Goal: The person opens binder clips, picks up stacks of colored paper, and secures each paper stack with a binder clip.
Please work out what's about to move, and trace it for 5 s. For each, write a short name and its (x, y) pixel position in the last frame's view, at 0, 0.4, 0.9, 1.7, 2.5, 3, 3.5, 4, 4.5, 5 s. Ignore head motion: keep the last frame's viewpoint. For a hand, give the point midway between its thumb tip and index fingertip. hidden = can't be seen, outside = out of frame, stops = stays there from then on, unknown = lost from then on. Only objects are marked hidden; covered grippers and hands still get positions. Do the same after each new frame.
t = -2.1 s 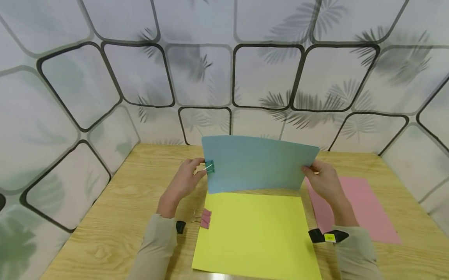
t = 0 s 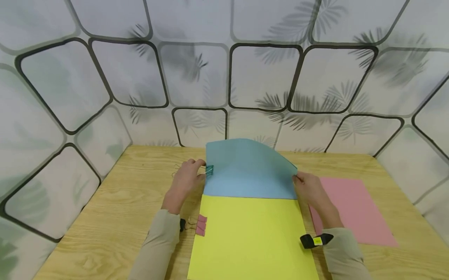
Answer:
left hand: (205, 170) (204, 170) (205, 172) (205, 172) (207, 174) (208, 175) (212, 179) (213, 173) stops
right hand: (293, 180) (291, 182) (295, 179) (297, 173) (289, 174) (285, 173) (287, 168) (281, 173) (278, 178) (277, 179)

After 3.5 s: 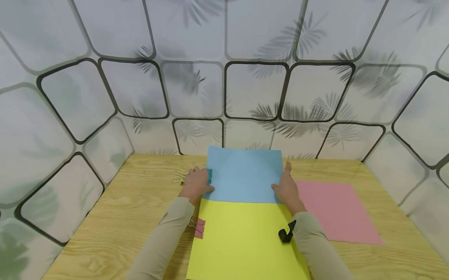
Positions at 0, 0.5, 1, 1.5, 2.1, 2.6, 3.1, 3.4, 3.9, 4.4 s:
left hand: (209, 184) (211, 178) (212, 177) stops
right hand: (280, 172) (274, 177) (271, 182) stops

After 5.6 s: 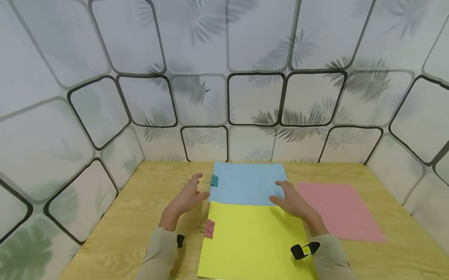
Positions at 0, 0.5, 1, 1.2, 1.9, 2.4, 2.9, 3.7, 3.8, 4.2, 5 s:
left hand: (205, 182) (210, 183) (206, 181) (205, 180) (199, 179) (195, 179) (197, 180) (194, 182) (194, 182) (193, 183) (189, 183)
right hand: (272, 188) (273, 184) (275, 183) (276, 183) (300, 179) (318, 184) (333, 189) (329, 200) stops

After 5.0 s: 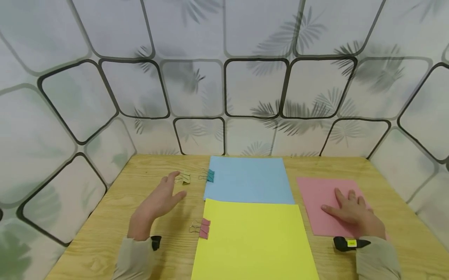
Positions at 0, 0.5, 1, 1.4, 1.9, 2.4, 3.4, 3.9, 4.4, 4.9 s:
yellow binder clip: (185, 178) (185, 178) (185, 178) (185, 178) (185, 178) (186, 181) (173, 166) (178, 166) (173, 168) (170, 170)
left hand: (182, 181) (180, 181) (176, 176) (175, 172) (179, 169) (178, 176) (167, 171) (174, 169) (169, 167) (169, 170)

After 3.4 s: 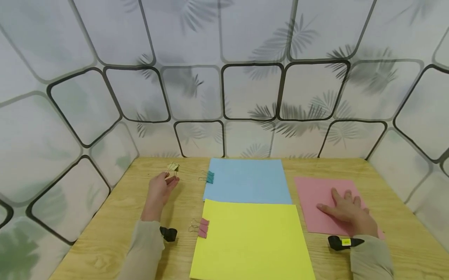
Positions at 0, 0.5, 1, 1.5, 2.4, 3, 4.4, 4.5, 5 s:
right hand: (325, 196) (325, 196) (326, 196) (325, 195) (331, 195) (343, 195) (350, 200) stops

